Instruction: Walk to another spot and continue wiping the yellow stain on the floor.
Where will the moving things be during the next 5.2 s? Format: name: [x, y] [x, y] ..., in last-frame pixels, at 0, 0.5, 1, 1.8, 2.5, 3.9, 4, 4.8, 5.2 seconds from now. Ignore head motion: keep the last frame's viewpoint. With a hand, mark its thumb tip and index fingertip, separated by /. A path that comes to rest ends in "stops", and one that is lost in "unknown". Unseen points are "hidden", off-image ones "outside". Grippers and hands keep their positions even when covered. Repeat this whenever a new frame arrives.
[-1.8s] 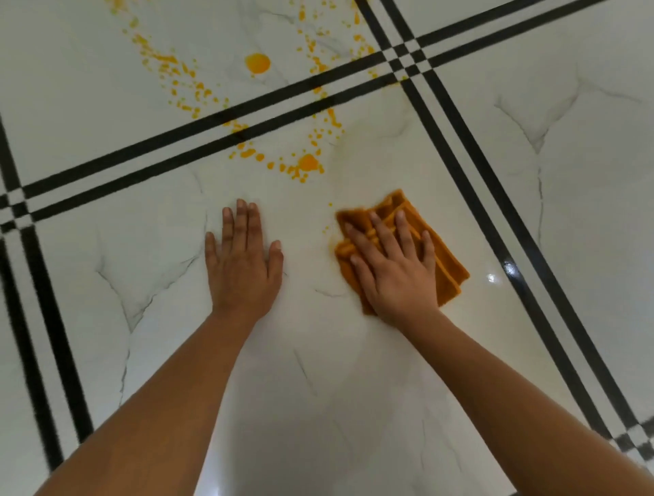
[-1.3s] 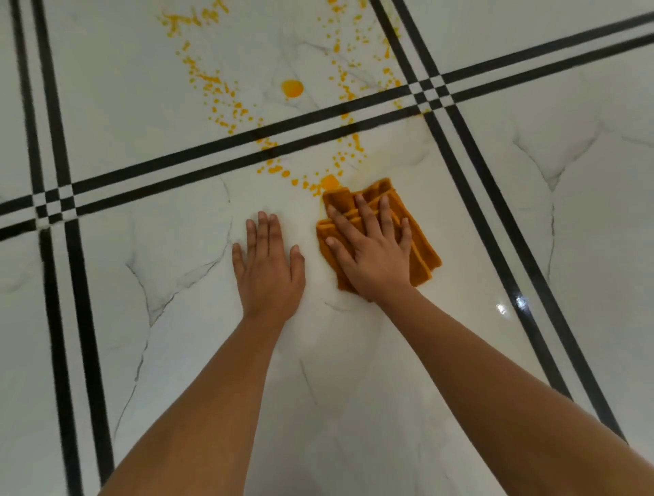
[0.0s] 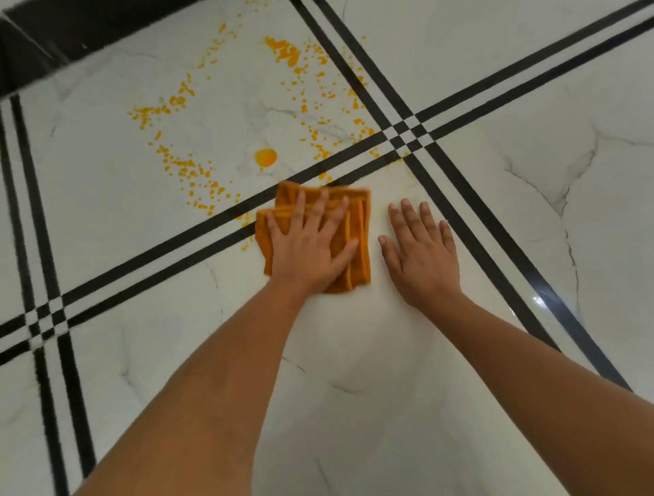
orange rag: [315, 237] [337, 200] [364, 151] [374, 154] [370, 143] [300, 152] [286, 136] [248, 196] [234, 177]
left hand: [357, 235]/[342, 191] [380, 208]/[377, 163] [413, 155]/[402, 116] [420, 160]/[411, 123] [412, 149]/[407, 110] [338, 159]/[334, 122] [323, 138]/[311, 104] [285, 205]/[279, 167] [176, 171]/[172, 148]
right hand: [385, 235]/[395, 198] [411, 221]/[432, 193] [435, 203]/[455, 179] [434, 204]/[454, 182] [432, 180]/[451, 152] [364, 156]/[387, 127] [350, 166]/[373, 137] [291, 206]/[312, 176] [214, 177]/[226, 150]

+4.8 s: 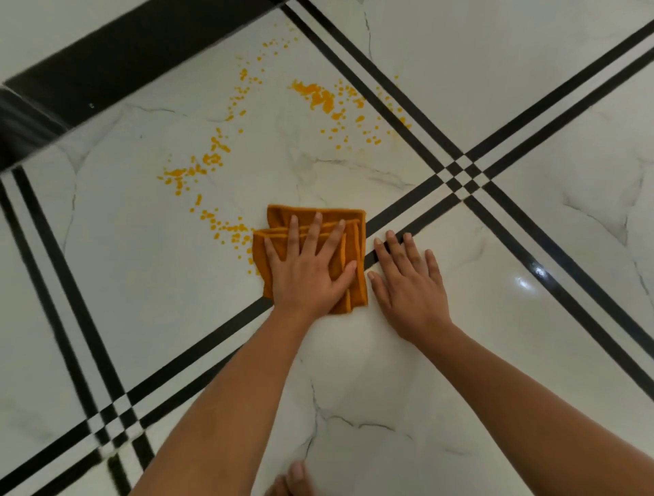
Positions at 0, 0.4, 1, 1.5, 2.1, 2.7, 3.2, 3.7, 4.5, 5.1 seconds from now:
orange rag: [312, 258] [305, 245] [276, 253] [253, 218] [179, 162] [187, 154] [194, 178] [235, 161] [357, 152] [368, 104]
left hand: [354, 264]/[338, 223] [233, 242]/[221, 215] [204, 273]/[174, 246] [142, 205]/[107, 181] [134, 193]/[103, 174] [134, 194]/[105, 176] [136, 193]/[104, 174] [139, 196]/[106, 177] [286, 142]/[265, 116] [306, 114]/[280, 102]
right hand: [372, 271]/[379, 232] [287, 250]/[288, 216] [240, 278]/[229, 243] [220, 247]/[211, 209] [151, 183]/[144, 159] [155, 171]/[160, 144] [175, 204]/[162, 177] [199, 174]/[204, 144] [328, 166]/[319, 143] [332, 114]/[329, 88]

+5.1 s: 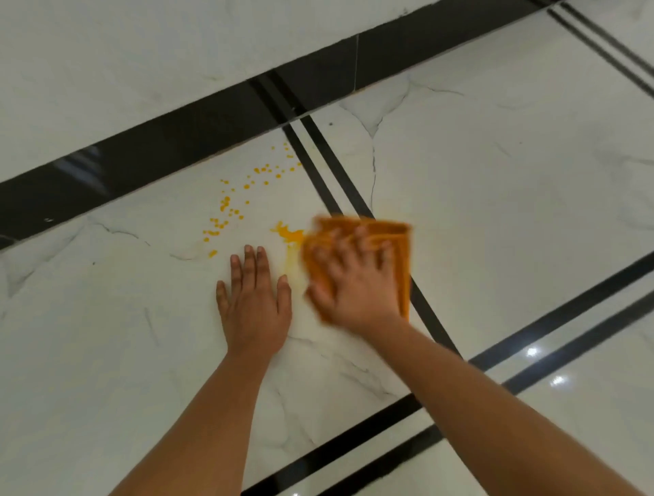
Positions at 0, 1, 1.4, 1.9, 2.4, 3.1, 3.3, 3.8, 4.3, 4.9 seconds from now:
orange rag: [359, 269] [273, 178] [235, 204] [245, 214] [254, 234] [354, 205] [325, 167] [384, 200] [362, 255] [334, 256]
left hand: [281, 277]/[257, 247] [204, 199]/[197, 172] [171, 229]/[156, 198] [162, 266]/[149, 230] [197, 244]/[173, 215] [270, 195]/[251, 165] [276, 193]/[260, 165] [292, 213]/[274, 180] [282, 265]/[262, 228] [223, 297]/[200, 267]
right hand: [313, 277]/[317, 240] [232, 179]/[240, 147] [197, 216]/[192, 187] [203, 224]/[206, 196] [276, 176]/[280, 166] [314, 195]/[327, 161] [289, 160]/[296, 133] [350, 190]/[352, 168] [326, 250]/[328, 220] [298, 252]/[295, 223]

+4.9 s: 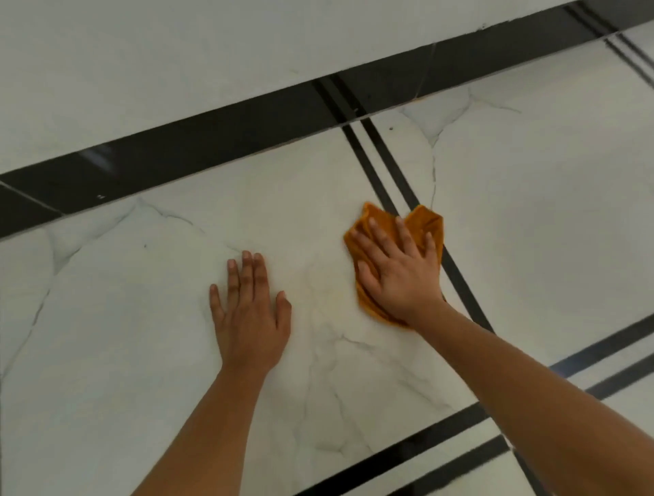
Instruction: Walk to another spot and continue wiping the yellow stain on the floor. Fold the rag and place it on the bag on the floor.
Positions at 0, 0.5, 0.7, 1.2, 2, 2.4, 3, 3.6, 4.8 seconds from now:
orange rag: [394, 263] [305, 240] [334, 315] [329, 303] [387, 469] hidden hidden hidden hidden
left hand: [281, 294]/[255, 260] [243, 301]/[215, 268] [239, 326]/[215, 294] [261, 401]/[226, 359] [286, 492]/[251, 440] outside unknown
right hand: [359, 255]/[354, 225] [266, 243]/[263, 212] [306, 342]/[288, 308] [287, 318]/[278, 281] [353, 482]/[352, 451] unknown

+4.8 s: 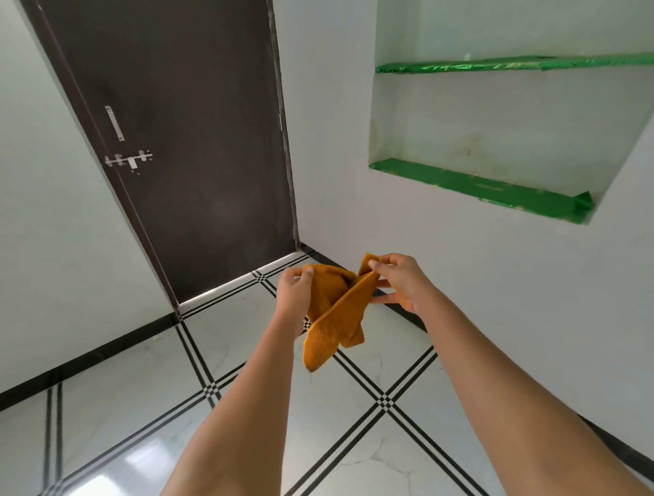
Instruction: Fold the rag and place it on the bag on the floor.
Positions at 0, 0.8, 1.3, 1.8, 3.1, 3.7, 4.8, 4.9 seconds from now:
orange rag: [338, 309] [322, 351] [323, 331] [331, 317] [345, 328] [345, 320] [407, 393] [437, 424]
left hand: [309, 264]/[306, 267] [290, 308]/[280, 329] [259, 283]/[263, 281] [273, 291]/[264, 275] [347, 296]/[344, 289] [309, 290]/[301, 284] [373, 356]/[374, 357] [401, 379]/[402, 381]
right hand: [370, 262]/[368, 264] [365, 321]/[376, 322] [405, 311]/[401, 288] [390, 302]/[391, 286] [355, 321]/[360, 294] [358, 318]/[356, 284] [406, 370]/[423, 362] [439, 396]/[457, 396]

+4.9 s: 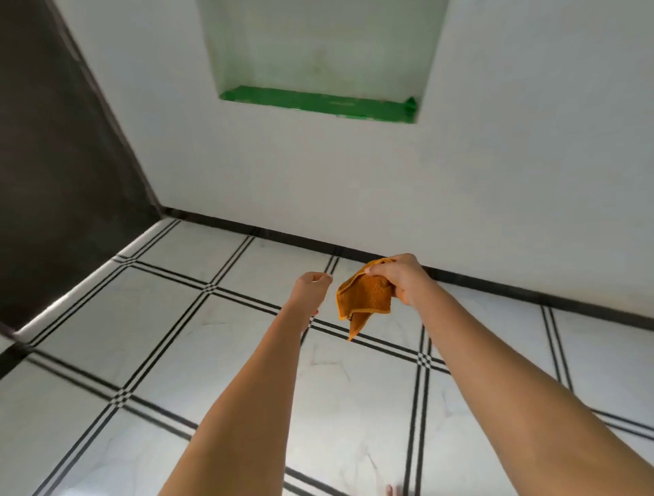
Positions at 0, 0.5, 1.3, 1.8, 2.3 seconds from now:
orange rag: [365, 294] [642, 477] hidden hidden hidden
left hand: [328, 274]/[328, 277] [573, 408]/[563, 408] unknown
right hand: [361, 272]/[372, 268] [652, 448]/outside unknown

